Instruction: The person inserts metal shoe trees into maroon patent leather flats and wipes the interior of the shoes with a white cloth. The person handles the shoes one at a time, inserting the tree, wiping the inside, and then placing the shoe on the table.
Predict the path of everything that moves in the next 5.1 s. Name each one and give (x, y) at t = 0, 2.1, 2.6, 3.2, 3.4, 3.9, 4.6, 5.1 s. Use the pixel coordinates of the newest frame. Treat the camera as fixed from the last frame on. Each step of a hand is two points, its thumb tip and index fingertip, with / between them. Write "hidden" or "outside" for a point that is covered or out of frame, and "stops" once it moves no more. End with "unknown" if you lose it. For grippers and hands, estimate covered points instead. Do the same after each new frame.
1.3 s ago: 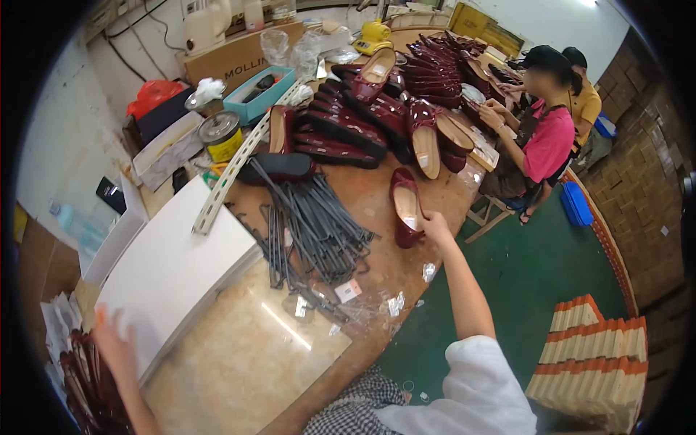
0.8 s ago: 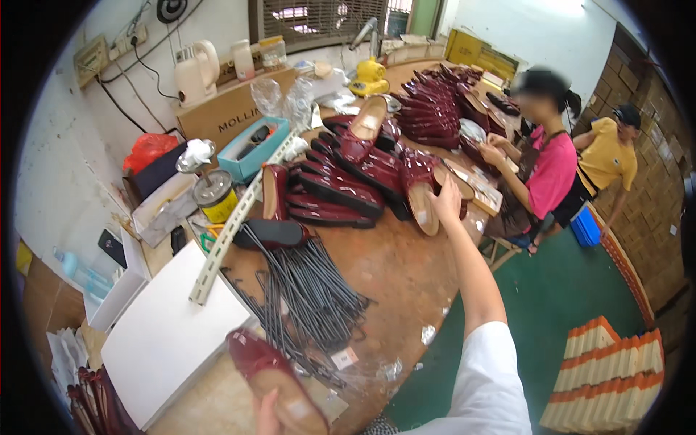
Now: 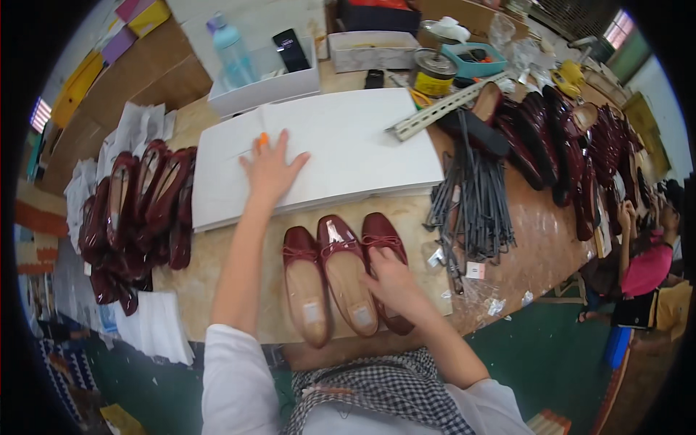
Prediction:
maroon patent flat: (347, 274) (347, 274) (347, 274) (333, 266) (348, 281) (331, 260) stops
white tissue paper sheet: (315, 150) hidden hidden (383, 246) stops
white tissue paper sheet: hidden (376, 277) (355, 256) (336, 251) stops
white tissue paper sheet: hidden hidden hidden (304, 159) (304, 159) (382, 274) (311, 292) (302, 274)
left hand: (300, 158)/(280, 131) (398, 344)/(401, 330) (345, 295)/(342, 277) (391, 327)/(375, 314) (356, 239)/(334, 223) (379, 299)/(376, 287) (361, 327)/(343, 308) (362, 337)/(341, 312)
right hand: (365, 274)/(374, 247) (414, 270)/(411, 250) (353, 285)/(351, 249) (343, 248)/(335, 216) (355, 251)/(349, 222) (394, 276)/(388, 247) (321, 281)/(303, 267) (306, 260)/(298, 234)

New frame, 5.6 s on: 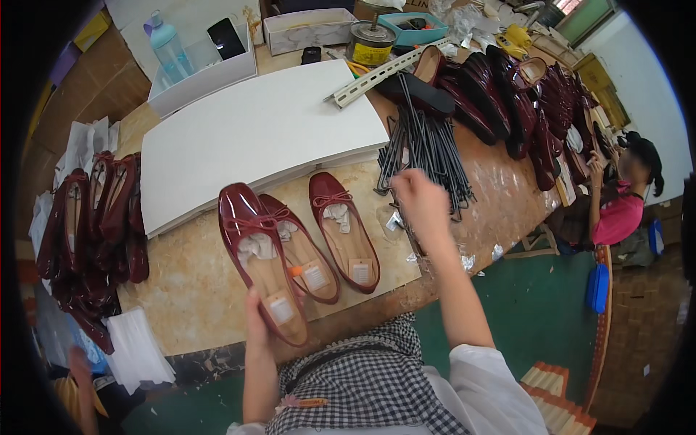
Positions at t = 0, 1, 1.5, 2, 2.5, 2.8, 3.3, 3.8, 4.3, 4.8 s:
maroon patent flat: (261, 262) (245, 251) (221, 287) (201, 283) stops
maroon patent flat: (300, 250) (300, 250) (300, 250) (283, 259) (252, 248) (246, 255) (258, 271) (226, 295) stops
maroon patent flat: (344, 232) (344, 232) (344, 232) (344, 232) (344, 232) (344, 232) (344, 232) (327, 254) (249, 246) (246, 254)
white tissue paper sheet: (337, 216) (337, 216) (337, 216) (337, 216) (337, 216) (337, 216) (337, 216) (325, 234) (244, 230) (238, 237)
white tissue paper sheet: (286, 231) (286, 231) (286, 231) (276, 231) (249, 227) (243, 230) hidden hidden hidden hidden
white tissue paper sheet: (257, 248) (235, 233) hidden hidden hidden hidden hidden hidden hidden hidden
dark shoe tree rod: hidden (246, 235) (225, 287) (194, 289) stops
dark shoe tree rod: hidden hidden hidden (342, 172) (199, 270) (172, 280) (258, 273) (206, 294) stops
left hand: (246, 281)/(284, 269) (233, 290)/(244, 249) (219, 293)/(209, 278) (270, 269)/(302, 258) (260, 270)/(260, 245) (253, 287)/(262, 248) (261, 284)/(257, 268) (310, 265)/(324, 251) (243, 270)/(250, 240) (251, 293)/(255, 248)
right hand: (387, 193)/(396, 187) (264, 259)/(257, 237) (387, 191)/(387, 192) (380, 214)/(377, 196) (302, 278)/(291, 256) (287, 268)/(281, 246) (375, 213)/(376, 205) (436, 178)/(440, 176) (308, 277)/(291, 250) (288, 269)/(278, 242)

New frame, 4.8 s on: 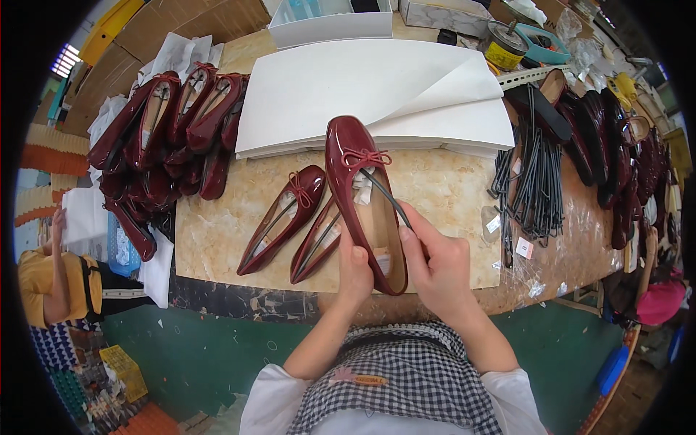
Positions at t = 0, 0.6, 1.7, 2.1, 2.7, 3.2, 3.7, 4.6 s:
maroon patent flat: (316, 239) (342, 213) hidden hidden hidden hidden hidden hidden
maroon patent flat: (365, 204) (364, 247) hidden hidden hidden hidden hidden hidden
maroon patent flat: (541, 113) (541, 113) (541, 113) (553, 118) (447, 180) (337, 226) (352, 221) (352, 221)
maroon patent flat: (552, 86) (552, 86) (552, 86) (552, 86) (549, 103) (450, 218) (400, 220) (400, 220)
maroon patent flat: hidden hidden hidden (583, 181) (583, 181) (583, 181) (576, 189) (448, 201)
white tissue paper sheet: (368, 92) (368, 92) (368, 92) (368, 92) (368, 92) (368, 92) (368, 92) (473, 240)
dark shoe tree rod: (319, 241) (337, 214) hidden hidden hidden hidden hidden hidden
dark shoe tree rod: (387, 198) (359, 249) hidden hidden hidden hidden hidden hidden
left hand: (355, 247)/(360, 202) (340, 251)/(330, 214) (120, 77)/(120, 69) (497, 206)/(510, 174) (442, 208)/(429, 181) (324, 230)/(315, 214) (385, 267)/(379, 236) (468, 302)/(472, 285)
right hand: (403, 234)/(401, 204) (477, 228)/(473, 207) (573, 184)/(579, 169) (560, 125)/(561, 119) (551, 116)/(551, 114) (429, 210)/(420, 202) (574, 200)/(576, 198) (497, 249)/(483, 228)

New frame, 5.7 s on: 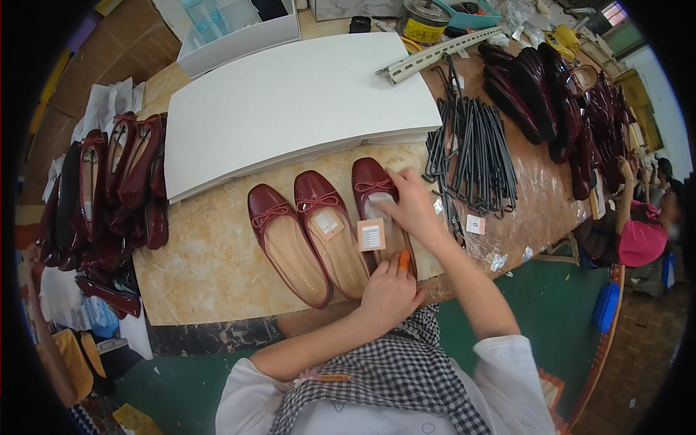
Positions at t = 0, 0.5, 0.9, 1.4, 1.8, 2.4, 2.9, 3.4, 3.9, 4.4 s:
maroon patent flat: (288, 245) (288, 245) (288, 245) (288, 245) (288, 245) (288, 245) (288, 245) (288, 245) (276, 227) (284, 239)
white tissue paper sheet: (299, 109) (292, 108) (278, 106) (402, 294) (395, 202) (319, 228) (321, 221) stops
white tissue paper sheet: hidden hidden hidden (275, 109) (275, 109) (275, 109) (274, 108) (353, 247) (294, 259) (277, 223)
left hand: (424, 289)/(404, 270) (283, 104)/(270, 78) (273, 105)/(265, 90) (376, 280)/(372, 267) (343, 241)/(339, 217) (386, 291)/(363, 270) (276, 109)/(259, 83) (364, 284)/(359, 263) (332, 285)/(324, 282) (347, 296)/(333, 287)
right hand: (380, 204)/(387, 169) (421, 231)/(421, 205) (409, 238)/(417, 191) (381, 271)/(360, 239) (386, 208)/(382, 184) (333, 229)/(320, 202) (376, 220)/(371, 190) (363, 254)/(347, 237) (309, 252)/(289, 232) (277, 212)/(262, 174)

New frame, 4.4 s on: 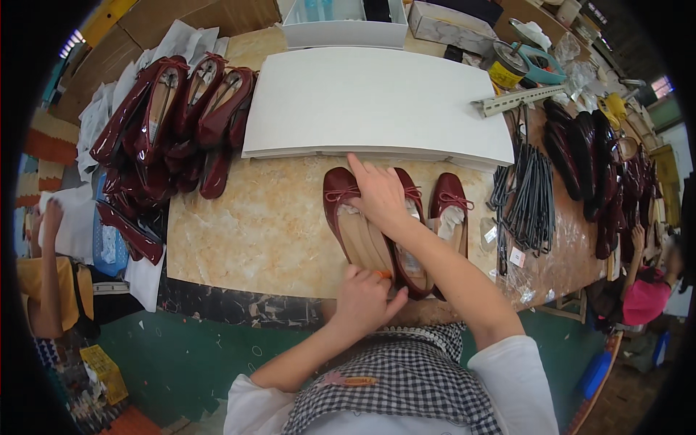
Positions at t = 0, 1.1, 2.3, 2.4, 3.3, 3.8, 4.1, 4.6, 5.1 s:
maroon patent flat: (355, 226) (345, 225) (367, 206) (365, 206) (293, 225) stops
maroon patent flat: (410, 234) (410, 234) (410, 234) (410, 234) (395, 231) (370, 207) (370, 211) (337, 234) (314, 244)
maroon patent flat: (448, 223) (448, 223) (448, 223) (448, 223) (448, 223) (448, 223) (448, 223) (448, 223) (449, 241)
white tissue paper sheet: (408, 216) (408, 216) (408, 216) (408, 216) (394, 215) (370, 187) (373, 195) (351, 208) hidden
white tissue paper sheet: (350, 210) (336, 204) (377, 184) (375, 184) (309, 207) stops
dark shoe tree rod: hidden hidden (392, 213) (389, 212) (290, 230) stops
dark shoe tree rod: hidden hidden hidden hidden hidden (415, 227) (398, 214) (348, 243) (317, 246)
left hand: (402, 294)/(389, 283) (330, 247)/(321, 221) (337, 233)/(351, 206) (337, 235)/(350, 207) (377, 248)/(364, 217) (373, 236)/(373, 216) (378, 247)/(367, 217) (337, 254)/(341, 243) (416, 245)/(406, 219)
right hand: (351, 200)/(349, 159) (511, 200)/(514, 204) (414, 264)/(409, 235) (411, 259)/(406, 230) (513, 196)/(514, 206) (436, 266)/(434, 233) (414, 254)/(408, 222) (447, 239)/(447, 216) (488, 179)/(499, 190)

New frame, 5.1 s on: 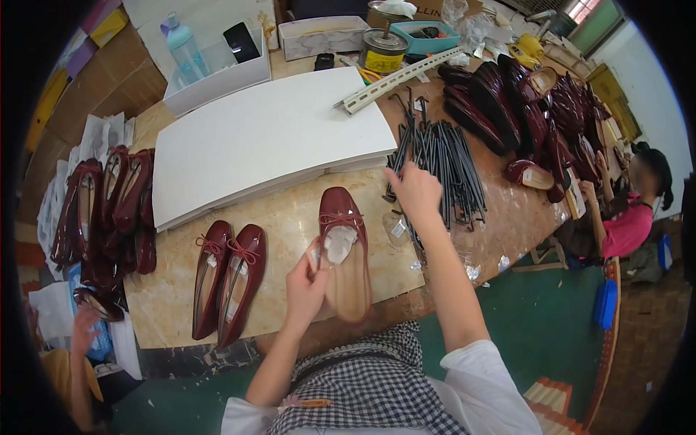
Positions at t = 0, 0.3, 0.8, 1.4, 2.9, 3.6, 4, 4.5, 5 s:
maroon patent flat: (344, 253) (323, 267) (271, 247) (245, 260) hidden hidden hidden hidden hidden
maroon patent flat: hidden hidden hidden hidden (494, 112) (491, 126) (487, 124) (277, 256) (212, 282)
maroon patent flat: hidden hidden hidden hidden (487, 125) (466, 138) (456, 141) (258, 243) (279, 268)
maroon patent flat: hidden hidden hidden hidden hidden hidden (494, 132) (482, 152) (345, 242)
white tissue paper sheet: (339, 243) (319, 250) (268, 230) (246, 238) hidden hidden hidden hidden hidden
dark shoe tree rod: hidden hidden (296, 249) (260, 246) hidden hidden hidden hidden hidden
left hand: (324, 264)/(312, 241) (300, 276)/(339, 269) (262, 267)/(280, 250) (264, 291)/(283, 260) (56, 172)/(51, 164) (260, 275)/(262, 248) (382, 254)/(377, 221) (261, 275)/(226, 250) (207, 287)/(202, 272)
right hand: (390, 172)/(409, 179) (428, 180)/(431, 185) (326, 287)/(316, 263) (282, 274)/(278, 251) (487, 201)/(486, 190) (470, 158)/(470, 135) (455, 155)/(467, 125) (488, 171)/(496, 168) (350, 291)/(348, 279)

